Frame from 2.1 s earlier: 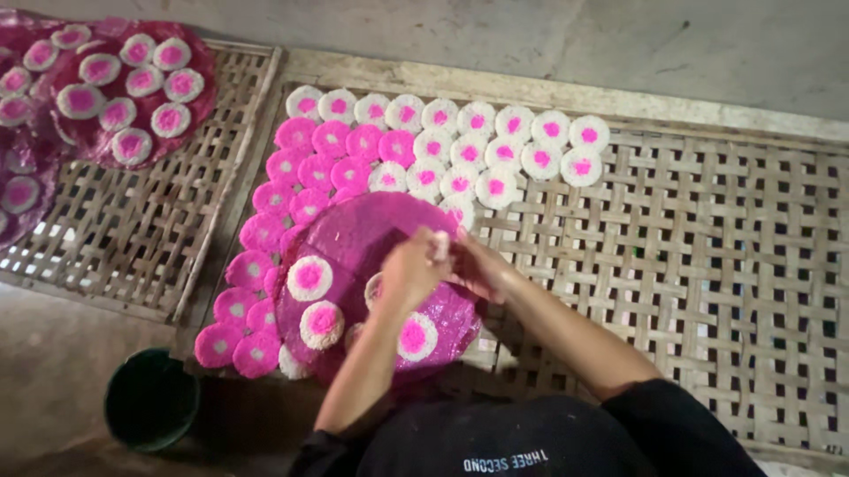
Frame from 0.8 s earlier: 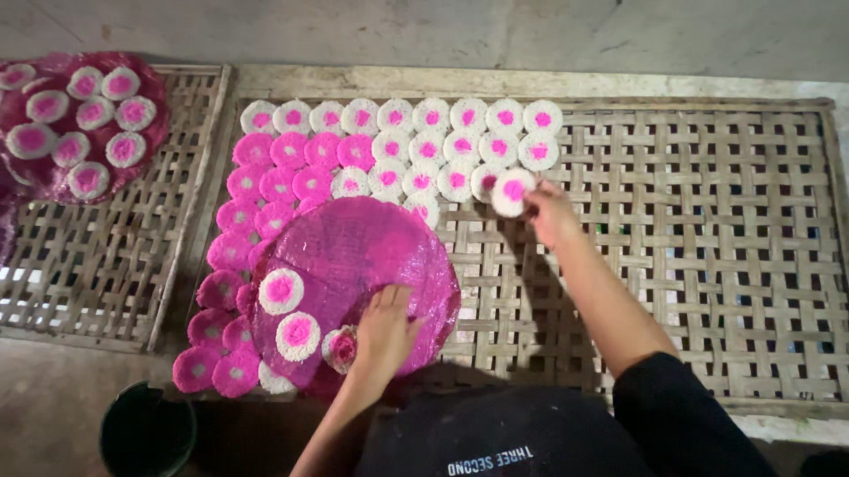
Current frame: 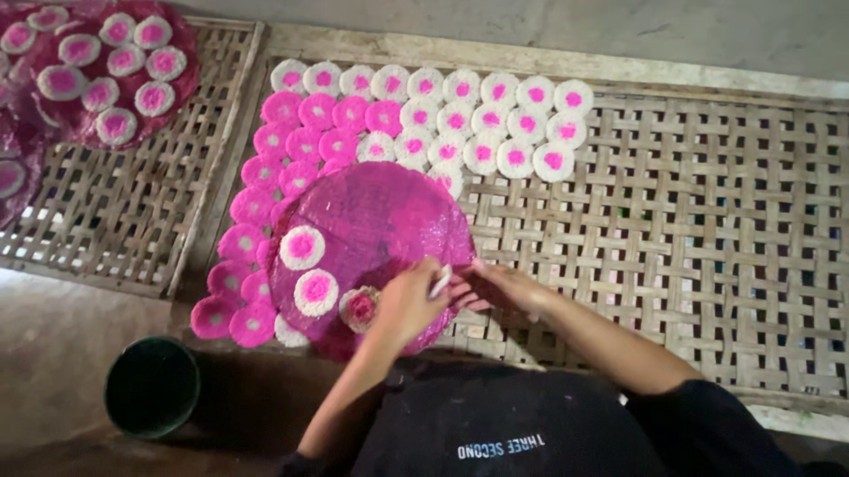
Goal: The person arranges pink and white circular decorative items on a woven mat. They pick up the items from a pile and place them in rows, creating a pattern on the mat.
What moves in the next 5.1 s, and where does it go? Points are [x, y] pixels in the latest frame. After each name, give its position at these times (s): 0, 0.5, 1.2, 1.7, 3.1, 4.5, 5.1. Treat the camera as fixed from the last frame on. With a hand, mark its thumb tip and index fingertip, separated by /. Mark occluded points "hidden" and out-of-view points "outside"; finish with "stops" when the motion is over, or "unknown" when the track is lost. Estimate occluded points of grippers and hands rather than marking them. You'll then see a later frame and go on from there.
round magenta plastic sheet: [374, 254] [374, 254] [374, 254] [374, 254] [374, 254] [365, 264] [393, 263]
white disc with pink center: [440, 281] [482, 185] stops
white disc with pink center: [302, 248] [314, 251] [490, 199] [525, 193] [515, 195] stops
white disc with pink center: [316, 293] [316, 293] [316, 293] [316, 293] [342, 293] [567, 216] [621, 92]
white disc with pink center: [361, 307] [361, 307] [381, 310] [391, 312] [554, 195] stops
left hand: [451, 293]/[440, 277] [313, 258]/[286, 252] [420, 298]/[417, 262] [391, 316]/[383, 296] [353, 297]/[332, 284] [269, 268]/[262, 259] [301, 280]/[298, 275]
right hand: [477, 262]/[454, 276] [488, 186]/[491, 168] [505, 204]/[505, 191] [535, 190]/[544, 177] [394, 313]/[388, 305] [568, 217]/[572, 200] [621, 89]/[628, 74]

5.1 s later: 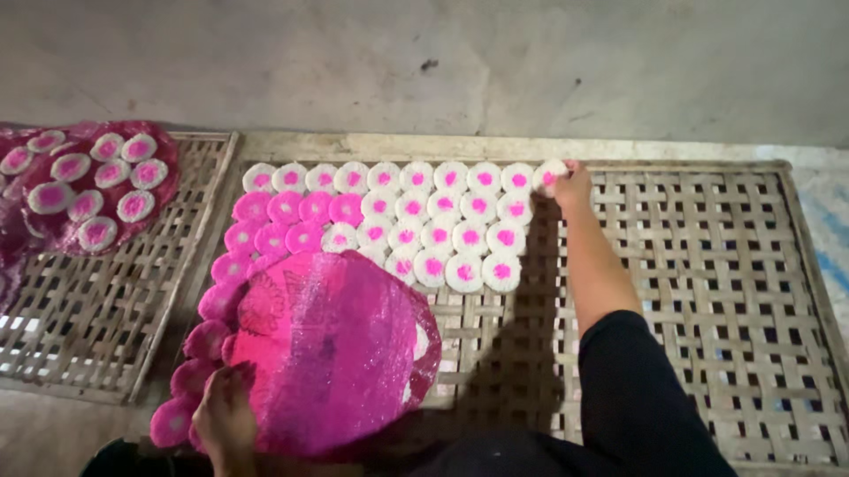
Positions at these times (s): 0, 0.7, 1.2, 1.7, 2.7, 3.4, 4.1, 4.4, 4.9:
round magenta plastic sheet: [328, 351] [468, 308] [705, 348] stops
round dark red plastic sheet: [424, 347] [424, 347] [335, 341] [357, 337] [284, 353] [245, 347] stops
white disc with pink center: [552, 176] [524, 193] stops
white disc with pink center: hidden [272, 301] [272, 301] [293, 297] [244, 295] [225, 289] stops
white disc with pink center: hidden [315, 285] [315, 285] [332, 285] [265, 306] [232, 307] stops
white disc with pink center: hidden [355, 303] [355, 303] [380, 299] [328, 317] [331, 315] [414, 299] [419, 300] [419, 294]
white disc with pink center: hidden [298, 329] [298, 329] [322, 324] [263, 331] [241, 322] stops
white disc with pink center: hidden [252, 350] [252, 350] [276, 343] [213, 330] [187, 328] stops
white disc with pink center: hidden [330, 357] [330, 357] [353, 353] [271, 375] [242, 371] stops
white disc with pink center: hidden [381, 340] [381, 340] [409, 335] [343, 367] [324, 371] [322, 366] [323, 370] [401, 348]
white disc with pink center: hidden [280, 389] [280, 389] [306, 382] [227, 380] [200, 371] stops
white disc with pink center: hidden [324, 408] [324, 408] [344, 404] [236, 429] [204, 420] stops
white disc with pink center: hidden [366, 383] [366, 383] [393, 379] [304, 412] [280, 411] stops
left hand: [236, 372]/[236, 366] [446, 374]/[448, 349] [240, 370]/[215, 360] [258, 358]/[250, 357] [189, 329]/[185, 330] [334, 331]/[330, 314] [320, 368]/[306, 348] [326, 366]/[317, 353] [312, 354]/[306, 331]
right hand: [557, 171]/[562, 158] [518, 295]/[518, 291] [656, 322]/[678, 304] [419, 300]/[432, 289] [364, 335]/[369, 319] [379, 332]/[369, 333] [413, 300]/[418, 284] [418, 298]/[425, 279] [411, 345]/[409, 329]

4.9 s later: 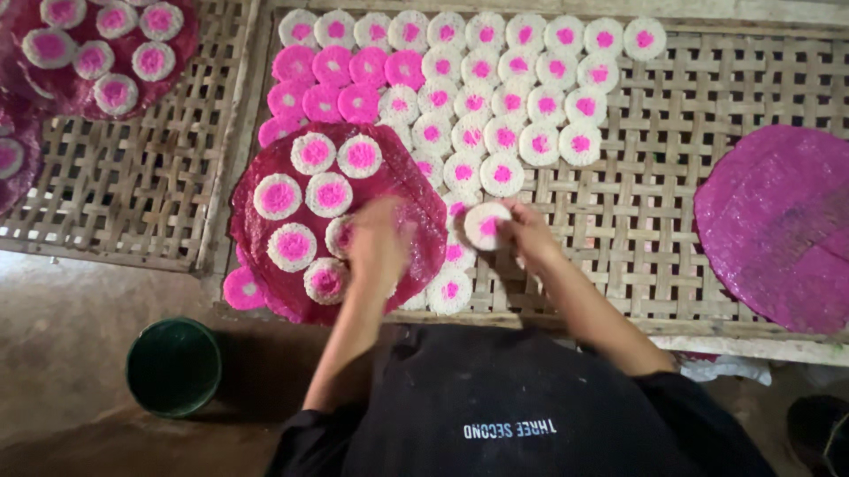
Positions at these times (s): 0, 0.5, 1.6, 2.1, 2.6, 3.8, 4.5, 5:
white disc with pink center: [359, 156] [359, 156] [359, 156] [359, 156] [359, 156] [423, 157] [518, 201] [526, 204]
white disc with pink center: [329, 195] [329, 195] [329, 195] [329, 195] [329, 195] [329, 195] [323, 183] [464, 234]
white disc with pink center: [342, 237] [354, 240] [478, 252] [479, 240] stops
white disc with pink center: [487, 225] [494, 215] [488, 200] stops
white disc with pink center: [326, 281] [326, 281] [326, 281] [313, 276] [330, 271] [532, 165] stops
white disc with pink center: [381, 283] [381, 283] [399, 285] [468, 297] [467, 291] [478, 277] stops
left hand: [411, 226]/[401, 203] [354, 237]/[341, 229] [403, 291]/[392, 281] [320, 279]/[296, 251] [338, 275]/[326, 262] [414, 172]/[405, 153] [321, 190]/[301, 182] [453, 252]/[440, 225]
right hand: [497, 222]/[492, 208] [500, 208]/[503, 186] [462, 273]/[459, 262] [474, 302]/[475, 279] [463, 288]/[466, 263] [485, 189]/[476, 182] [521, 202]/[531, 181] [488, 232]/[469, 227]

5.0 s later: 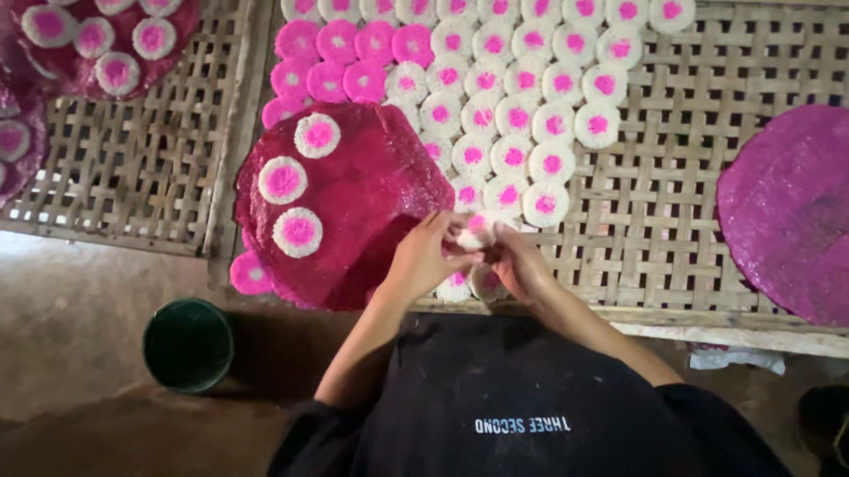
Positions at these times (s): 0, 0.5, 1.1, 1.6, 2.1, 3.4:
white disc with pink center: [317, 135] [317, 135] [317, 135] [307, 129] [405, 148] [592, 150]
white disc with pink center: [478, 231] [528, 245] [535, 235] [535, 235] [535, 235] hidden
white disc with pink center: [283, 180] [283, 180] [283, 180] [283, 180] [283, 180] [468, 190]
white disc with pink center: [297, 232] [292, 232] [500, 259] [526, 281] [533, 277] [533, 277]
left hand: [467, 251]/[453, 222] [298, 247]/[256, 227] [465, 267]/[461, 234] [300, 147]/[281, 131] [398, 157]/[395, 138] [465, 190]/[444, 163]
right hand: [503, 228]/[483, 222] [538, 249]/[544, 233] [522, 254]/[505, 245] [530, 287]/[537, 264] [511, 245]/[500, 233] [520, 180]/[486, 183]

